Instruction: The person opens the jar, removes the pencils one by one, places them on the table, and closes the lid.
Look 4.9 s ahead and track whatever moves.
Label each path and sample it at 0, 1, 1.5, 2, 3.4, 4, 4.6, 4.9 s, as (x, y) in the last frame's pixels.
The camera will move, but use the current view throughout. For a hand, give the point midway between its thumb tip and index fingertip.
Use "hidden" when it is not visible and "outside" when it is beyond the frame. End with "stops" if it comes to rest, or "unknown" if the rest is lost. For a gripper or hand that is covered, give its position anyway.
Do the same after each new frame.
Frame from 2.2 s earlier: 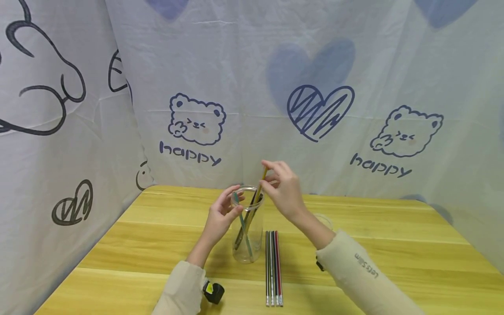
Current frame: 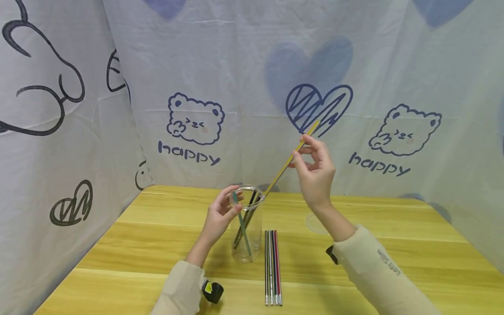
yellow pencil: (290, 161) (291, 193) (288, 210) (285, 227) (286, 263) (283, 266) stops
right hand: (294, 146) (290, 176) (287, 189) (282, 206) (280, 233) (277, 238) (274, 242) (274, 242)

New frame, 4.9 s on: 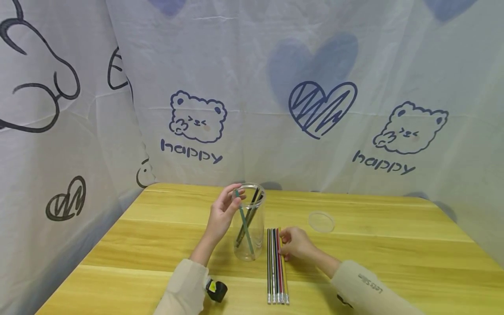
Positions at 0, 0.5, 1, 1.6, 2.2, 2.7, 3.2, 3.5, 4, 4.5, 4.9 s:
right hand: (276, 241) (278, 238) (276, 217) (274, 192) (259, 186) (244, 193) (238, 191) (237, 193) (238, 194) (243, 191) (249, 182)

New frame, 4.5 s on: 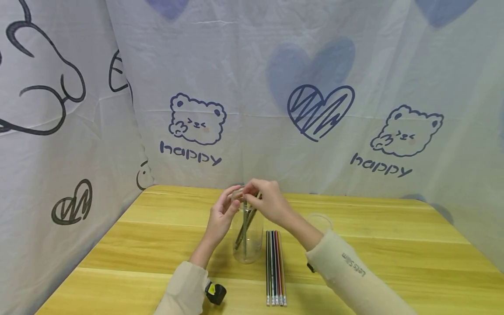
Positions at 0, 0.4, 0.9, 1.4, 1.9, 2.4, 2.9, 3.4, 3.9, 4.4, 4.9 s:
teal pencil: (245, 225) (247, 215) (254, 199) (260, 189) (273, 175) (282, 170) (296, 165) (294, 181) (290, 198) (289, 211) (289, 222)
right hand: (242, 192) (248, 184) (256, 172) (268, 163) (279, 156) (289, 152) (301, 148) (294, 163) (289, 177) (287, 186) (285, 198)

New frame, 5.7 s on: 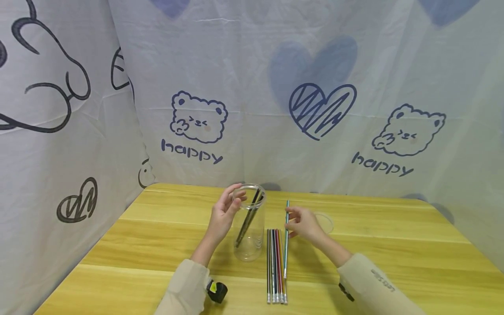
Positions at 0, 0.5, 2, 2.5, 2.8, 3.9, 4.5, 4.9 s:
teal pencil: (287, 241) (286, 251) (286, 266) stops
right hand: (282, 214) (280, 225) (280, 242) (281, 235) (279, 223) (264, 190) (257, 189) (254, 192)

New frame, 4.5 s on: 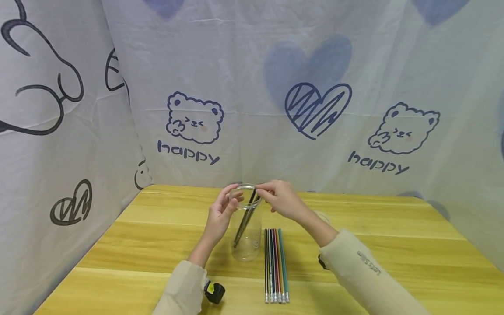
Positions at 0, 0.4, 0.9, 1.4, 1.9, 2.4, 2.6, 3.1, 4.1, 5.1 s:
dark blue pencil: (245, 215) (245, 215) (243, 216) (244, 215) (255, 202) (263, 182) (266, 178) (282, 163) (302, 161) (297, 196)
right hand: (253, 189) (251, 192) (248, 193) (247, 189) (257, 171) (271, 157) (275, 154) (292, 142) (306, 144) (295, 179)

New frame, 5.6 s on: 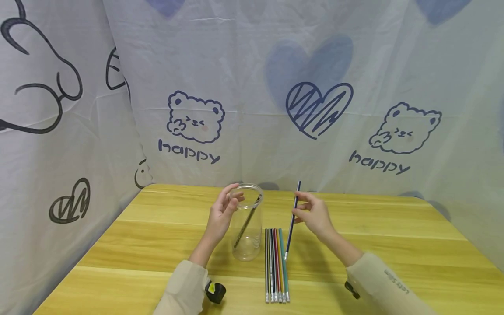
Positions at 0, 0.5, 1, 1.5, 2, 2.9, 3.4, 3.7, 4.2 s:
dark blue pencil: (293, 220) (290, 239) (290, 250) (289, 261) (288, 265) stops
right hand: (289, 199) (284, 215) (284, 225) (283, 236) (281, 241) (283, 235) (282, 217) (280, 204) (274, 191)

